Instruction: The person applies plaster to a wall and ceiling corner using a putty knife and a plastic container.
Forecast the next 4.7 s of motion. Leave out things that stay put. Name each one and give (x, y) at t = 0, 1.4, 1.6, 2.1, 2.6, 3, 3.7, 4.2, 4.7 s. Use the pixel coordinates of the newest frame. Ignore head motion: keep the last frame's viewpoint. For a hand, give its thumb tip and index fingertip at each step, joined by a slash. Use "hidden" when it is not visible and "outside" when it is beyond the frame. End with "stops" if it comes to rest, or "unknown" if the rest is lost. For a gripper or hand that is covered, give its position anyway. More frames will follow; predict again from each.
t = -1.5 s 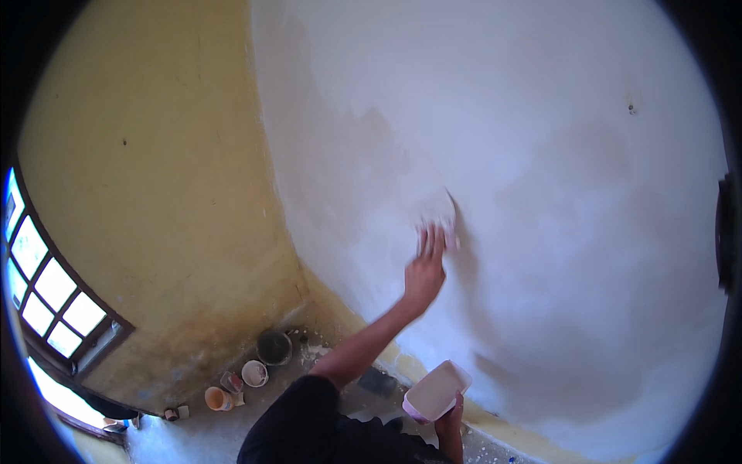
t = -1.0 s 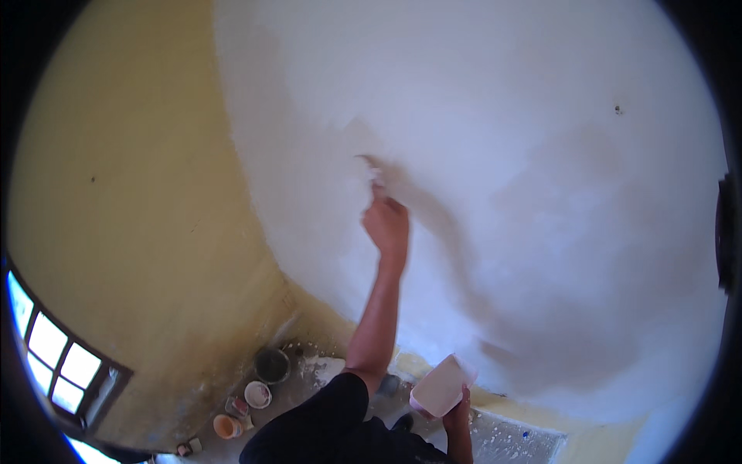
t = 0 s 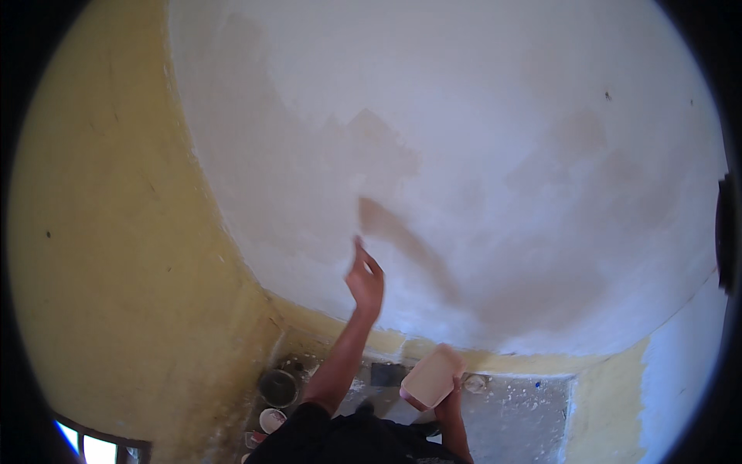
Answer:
red plaster-covered putty knife: (357, 227) (240, 174) (318, 133) (372, 361) (372, 372) (372, 378) (344, 373) (328, 340) (337, 276)
pink plastic plaster container: (431, 378) (404, 381) (400, 384) (398, 376) (371, 379) (368, 380) (374, 380) (387, 383) (414, 394)
left hand: (370, 256)/(363, 238) (258, 189)/(254, 175) (333, 176)/(322, 149) (360, 353)/(362, 353) (362, 384)/(361, 377) (361, 386)/(360, 379) (333, 375)/(338, 367) (319, 353)/(323, 343) (344, 298)/(335, 279)
right hand: (458, 374)/(446, 364) (427, 380)/(417, 370) (424, 381)/(412, 372) (418, 376)/(408, 365) (388, 380)/(380, 372) (389, 378)/(379, 372) (394, 376)/(384, 368) (411, 382)/(400, 374) (436, 394)/(425, 383)

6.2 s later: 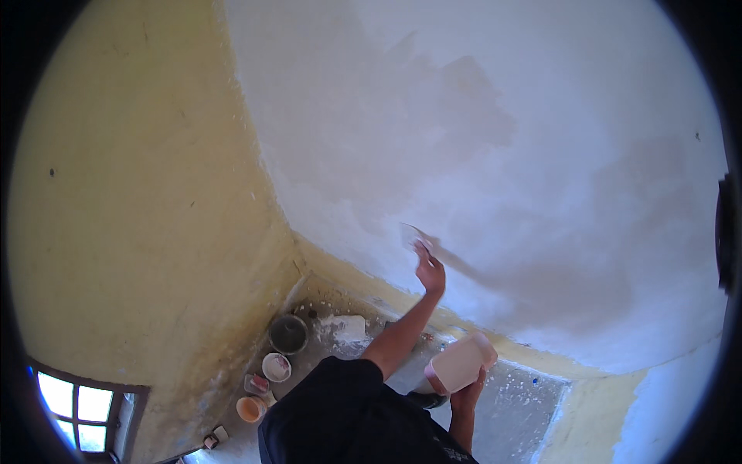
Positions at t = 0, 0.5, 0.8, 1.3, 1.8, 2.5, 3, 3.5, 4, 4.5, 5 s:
red plaster-covered putty knife: (415, 238) (362, 240) (384, 202) (393, 227) (351, 256) (428, 264) (435, 318) (462, 339) (456, 345) (431, 300) (419, 248)
pink plastic plaster container: (460, 364) (458, 361) (459, 362) (457, 364) (455, 360) (451, 359) (435, 344) (445, 350) (470, 346) (489, 337) (501, 355)
left hand: (425, 258)/(416, 243) (358, 239)/(358, 237) (387, 215)/(392, 214) (407, 250)/(401, 237) (366, 263)/(368, 264) (418, 275)/(422, 267) (423, 341)/(424, 333) (451, 348)/(451, 342) (447, 343)/(454, 336) (419, 317)/(420, 303) (426, 268)/(420, 251)
right hand: (485, 365)/(473, 351) (484, 362)/(471, 348) (484, 364)/(472, 350) (481, 366)/(468, 351) (486, 368)/(473, 353) (475, 363)/(464, 350) (451, 350)/(444, 337) (465, 349)/(457, 338) (494, 342)/(483, 332) (515, 336)/(501, 328) (524, 353)/(510, 342)

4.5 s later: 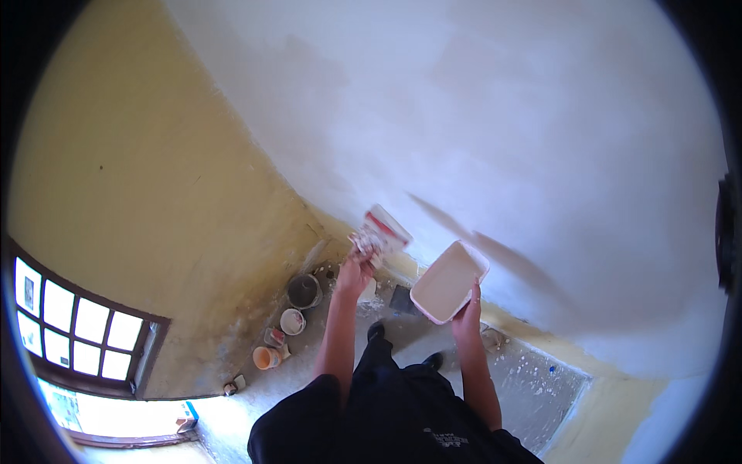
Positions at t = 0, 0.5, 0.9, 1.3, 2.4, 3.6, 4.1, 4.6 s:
red plaster-covered putty knife: (381, 234) (384, 192) (359, 205) (365, 140) (357, 152) (341, 193) (376, 201) (398, 235)
pink plastic plaster container: (449, 282) (461, 303) (453, 308) (459, 308) (459, 313) (421, 303) (433, 298) (445, 310)
left hand: (367, 249)/(371, 237) (394, 212)/(384, 194) (355, 208)/(358, 208) (373, 158)/(377, 160) (359, 162)/(362, 163) (349, 201)/(353, 202) (378, 219)/(376, 205) (397, 256)/(399, 249)
right hand: (476, 282)/(466, 275) (486, 303)/(474, 291) (480, 309)/(470, 298) (485, 308)/(473, 296) (483, 316)/(474, 301) (446, 311)/(441, 299) (457, 296)/(449, 285) (467, 314)/(460, 302)

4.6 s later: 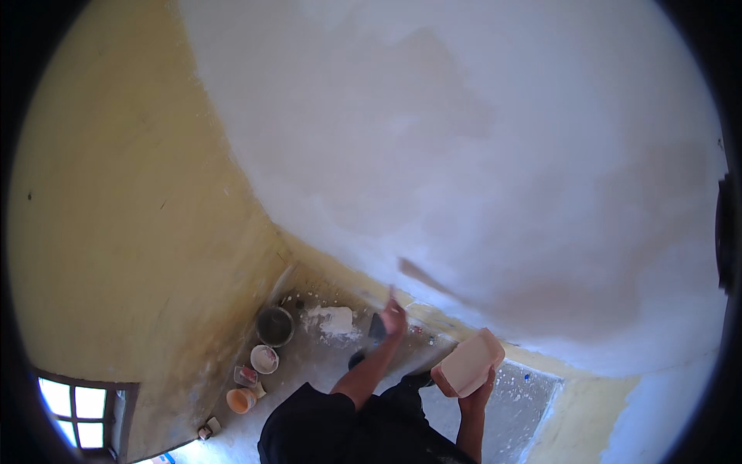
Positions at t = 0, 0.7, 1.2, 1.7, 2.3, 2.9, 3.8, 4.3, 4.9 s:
red plaster-covered putty knife: (393, 278) (404, 259) (419, 289) (400, 244) (440, 278) (437, 219) (426, 309) (436, 331) (429, 320)
pink plastic plaster container: (468, 363) (461, 355) (467, 370) (463, 368) (465, 368) (461, 359) (424, 337) (426, 330) (428, 328)
left hand: (394, 302)/(395, 293) (404, 284)/(400, 267) (414, 307)/(413, 299) (408, 259)/(410, 258) (429, 296)/(430, 280) (447, 251)/(448, 244) (418, 332)/(418, 320) (427, 334)/(429, 324) (420, 332)/(418, 325)
right hand: (494, 365)/(481, 352) (489, 357)/(475, 344) (492, 373)/(479, 360) (490, 371)/(476, 357) (491, 371)/(479, 356) (487, 363)/(474, 348) (442, 340)/(436, 328) (446, 331)/(436, 320) (447, 329)/(436, 319)

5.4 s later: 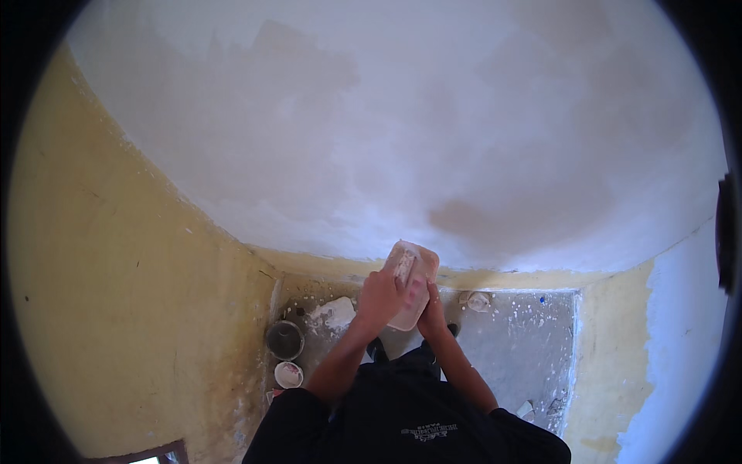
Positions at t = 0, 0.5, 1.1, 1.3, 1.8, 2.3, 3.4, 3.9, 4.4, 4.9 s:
red plaster-covered putty knife: (406, 267) (393, 261) (393, 273) (395, 272) (336, 161) (346, 228) (400, 208) (339, 231) (447, 116) (354, 211)
pink plastic plaster container: (409, 285) (411, 285) (418, 281) (422, 283) (464, 302) (501, 296) (509, 286) (501, 287) (496, 288) (506, 291)
left hand: (402, 279)/(399, 276) (392, 280)/(390, 275) (379, 283)/(381, 267) (379, 283)/(382, 267) (359, 200)/(346, 184) (347, 239)/(340, 232) (416, 228)/(404, 214) (340, 234)/(344, 232) (453, 150)/(450, 144) (372, 225)/(354, 216)
right hand: (428, 280)/(414, 273) (430, 280)/(416, 273) (442, 277)/(425, 268) (447, 280)/(432, 271) (490, 301)/(475, 291) (523, 289)/(507, 283) (526, 270)/(508, 270) (523, 272)/(505, 272) (518, 273)/(500, 273) (527, 279)/(509, 277)

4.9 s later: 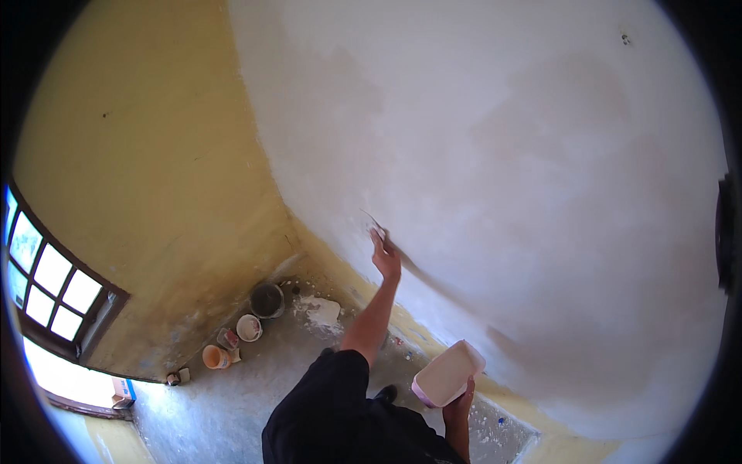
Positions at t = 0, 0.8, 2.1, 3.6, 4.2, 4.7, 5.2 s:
red plaster-covered putty knife: (373, 225) (389, 207) (376, 221) (393, 217) (362, 233) (355, 263) (426, 281)
left hand: (381, 245)/(371, 229) (393, 223)/(396, 218) (373, 228)/(378, 228) (405, 236)/(409, 236) (372, 251)/(365, 239) (353, 266)/(357, 266) (418, 295)/(420, 294)

